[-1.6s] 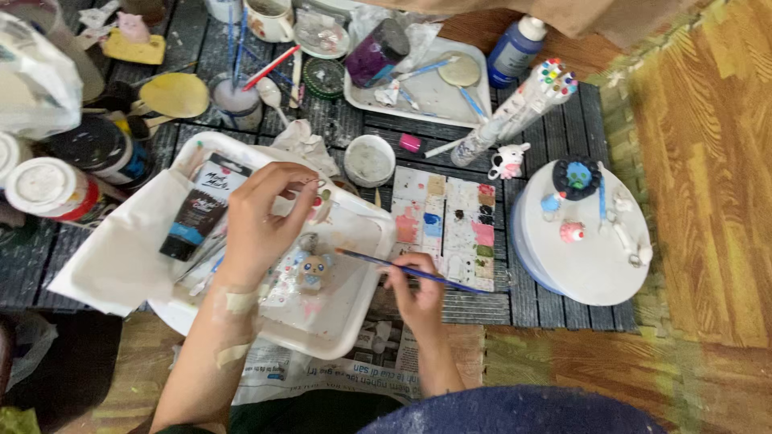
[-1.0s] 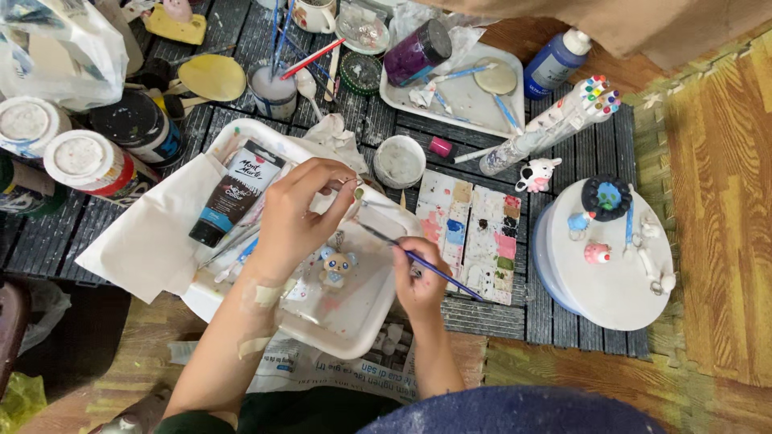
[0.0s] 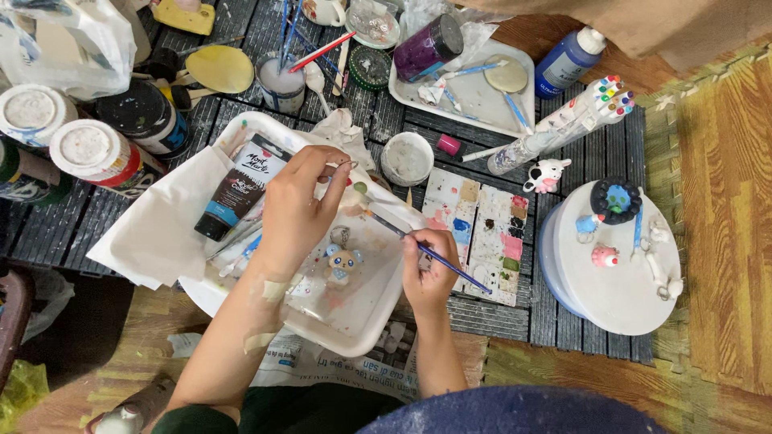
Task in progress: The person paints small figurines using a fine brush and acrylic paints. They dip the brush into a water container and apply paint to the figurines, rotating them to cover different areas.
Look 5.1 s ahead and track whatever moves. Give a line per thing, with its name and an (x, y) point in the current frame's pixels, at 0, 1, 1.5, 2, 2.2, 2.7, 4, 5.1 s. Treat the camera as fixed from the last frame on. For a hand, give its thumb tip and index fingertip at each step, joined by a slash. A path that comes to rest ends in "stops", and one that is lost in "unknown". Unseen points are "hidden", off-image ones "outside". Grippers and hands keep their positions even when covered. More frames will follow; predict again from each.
blue-handled paintbrush: (427, 251) (434, 245) (427, 251) (415, 262) (415, 268) (441, 274) (456, 203) (461, 231)
beige figurine keychain with colored balls on its head: (352, 199) (351, 200) (348, 198) (350, 199) (350, 200) (352, 200) (370, 212) (361, 209)
left hand: (347, 170)/(342, 162) (347, 172)/(343, 166) (343, 168)/(337, 161) (344, 169)/(339, 162) (345, 170)/(340, 162) (351, 173)/(345, 168) (359, 186)/(358, 173) (354, 185)/(358, 174)
right hand: (407, 235)/(413, 235) (419, 235)/(424, 233) (413, 237)/(417, 233) (404, 248)/(406, 245) (403, 251)/(406, 248) (425, 248)/(426, 234) (414, 200)/(440, 211) (469, 247)/(450, 223)

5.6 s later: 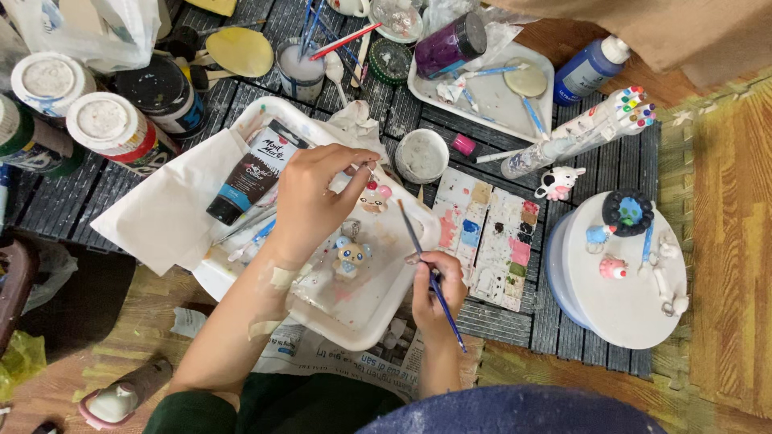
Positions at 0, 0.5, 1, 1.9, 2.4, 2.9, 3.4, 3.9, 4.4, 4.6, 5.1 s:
blue-handled paintbrush: (431, 275) (419, 279) (418, 275) (419, 278) (416, 280) (464, 277) (428, 198) (502, 246) (431, 261) stops
left hand: (368, 170)/(373, 158) (367, 168)/(371, 158) (366, 167)/(371, 157) (364, 166)/(367, 155) (361, 167)/(366, 155) (371, 172)/(374, 160) (373, 184)/(376, 173) stops
right hand: (423, 265)/(425, 258) (413, 267)/(413, 264) (410, 264)/(411, 260) (412, 268)/(412, 265) (405, 266)/(405, 262) (455, 268)/(441, 260) (384, 192)/(414, 196) (476, 232)/(464, 220) (414, 246)/(412, 242) (410, 243)/(408, 239) (407, 245)/(406, 244)

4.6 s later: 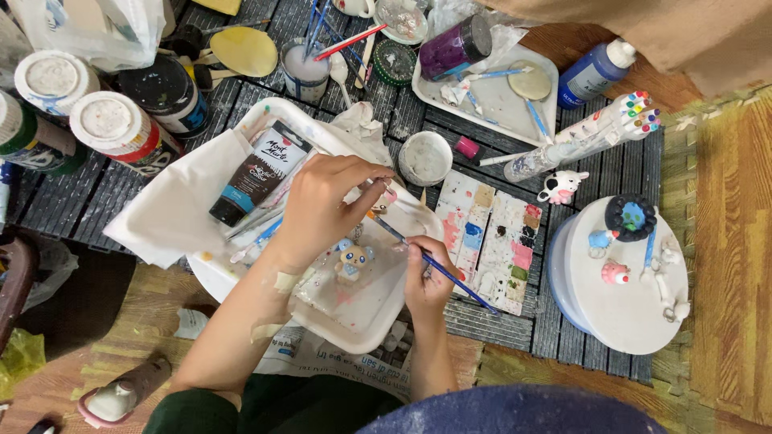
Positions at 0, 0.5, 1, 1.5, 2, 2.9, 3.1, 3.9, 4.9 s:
blue-handled paintbrush: (431, 260) (429, 263) (439, 261) (434, 261) (456, 260) (448, 252) (446, 254) (470, 255) (439, 257)
left hand: (384, 187)/(386, 177) (383, 185)/(386, 175) (382, 184)/(387, 175) (381, 185)/(384, 175) (380, 186)/(383, 176) (380, 186)/(382, 177) (380, 185)/(382, 176) (378, 184)/(380, 175) (374, 178)/(375, 156)
right hand: (414, 246)/(412, 242) (412, 248)/(410, 246) (421, 245)/(420, 242) (415, 244)/(414, 241) (440, 245)/(436, 244) (436, 239)/(431, 237) (435, 242)/(432, 240) (460, 242)/(460, 238) (424, 241)/(425, 236)

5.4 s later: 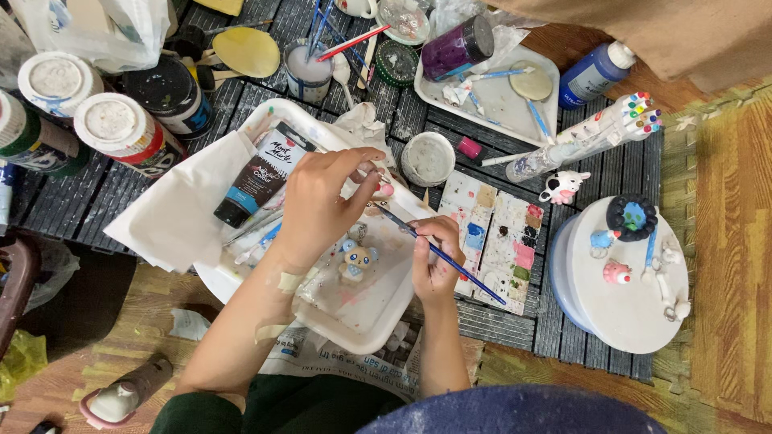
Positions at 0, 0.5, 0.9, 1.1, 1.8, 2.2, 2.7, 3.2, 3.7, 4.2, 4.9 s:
blue-handled paintbrush: (435, 251) (439, 252) (440, 253) (442, 254) (481, 253) (458, 241) (472, 251) (440, 234) (445, 219) (448, 216) (446, 202)
beige figurine keychain with colored balls on its head: (378, 197) (378, 196) (377, 196) (376, 197) (377, 199) (378, 201) (380, 201) (383, 210) (390, 216) (385, 214) (381, 206)
left hand: (376, 179)/(378, 157) (376, 177)/(378, 157) (377, 179)/(378, 159) (377, 177)/(378, 157) (376, 174)/(377, 158) (376, 178)/(378, 163) (376, 178)/(378, 165) (391, 199)/(391, 188) (396, 207)/(392, 193) (396, 216)/(394, 204) (392, 198)/(393, 186)
right hand: (420, 234)/(421, 229) (425, 235)/(425, 231) (425, 234)/(424, 229) (427, 238)/(427, 231) (480, 244)/(474, 241) (452, 232)/(448, 230) (465, 239)/(461, 233) (403, 235)/(429, 227) (408, 211)/(434, 210) (409, 206)/(434, 205) (426, 186)/(434, 181)

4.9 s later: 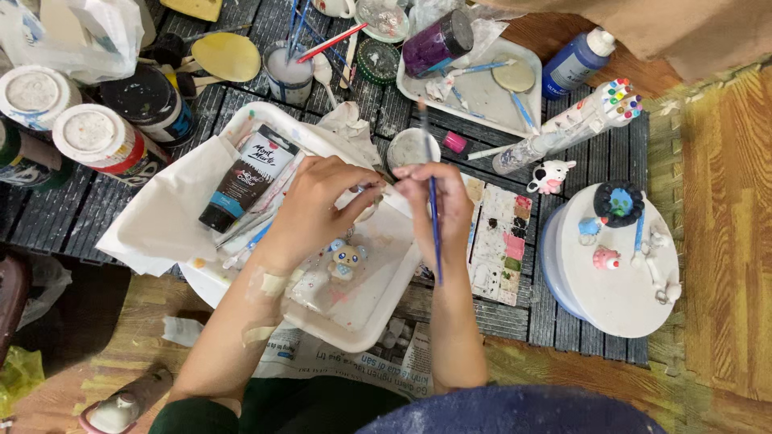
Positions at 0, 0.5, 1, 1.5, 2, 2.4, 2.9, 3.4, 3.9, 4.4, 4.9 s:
blue-handled paintbrush: (432, 199) (458, 232) (454, 222) (454, 223) (492, 239) (534, 307) (520, 308) (516, 313) (447, 248) (432, 238) (448, 235)
left hand: (377, 198)/(377, 185) (366, 187)/(374, 177) (369, 188)/(375, 180) (369, 189)/(375, 182) (367, 189)/(373, 183) (369, 186)/(375, 178) (370, 184)/(371, 176) (358, 175)/(362, 167) (350, 176)/(360, 167) (349, 171)/(353, 163) (351, 172)/(350, 164)
right hand: (412, 184)/(419, 178) (455, 225)/(437, 223) (448, 214)/(432, 216) (452, 215)/(435, 216) (484, 228)/(473, 225) (530, 299)/(523, 296) (509, 296)/(503, 295) (510, 299)/(507, 298) (435, 241)/(434, 236) (419, 230)/(427, 231) (432, 224)/(438, 227)

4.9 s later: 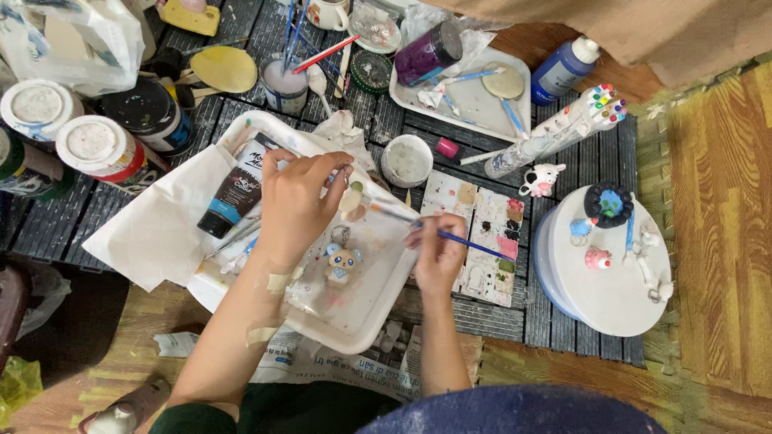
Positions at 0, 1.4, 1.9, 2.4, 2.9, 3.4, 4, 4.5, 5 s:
blue-handled paintbrush: (442, 234) (437, 227) (435, 231) (441, 226) (439, 254) (460, 262) (450, 258) (453, 240) (467, 247)
beige figurine keychain with colored balls on its head: (351, 201) (349, 202) (349, 203) (350, 206) (350, 205) hidden hidden hidden (386, 240)
left hand: (346, 171)/(345, 164) (344, 172)/(345, 165) (344, 172)/(345, 164) (346, 174)/(347, 166) (345, 171)/(346, 164) (380, 205)/(382, 196) (416, 221)/(419, 216) (422, 221)/(420, 214) (367, 230)/(366, 217)
right hand: (426, 223)/(432, 227) (422, 219)/(427, 222) (423, 223)/(428, 225) (426, 215)/(433, 217) (424, 244)/(432, 242) (450, 258)/(445, 254) (431, 247)/(436, 241) (423, 232)/(441, 232) (437, 238)/(453, 238)

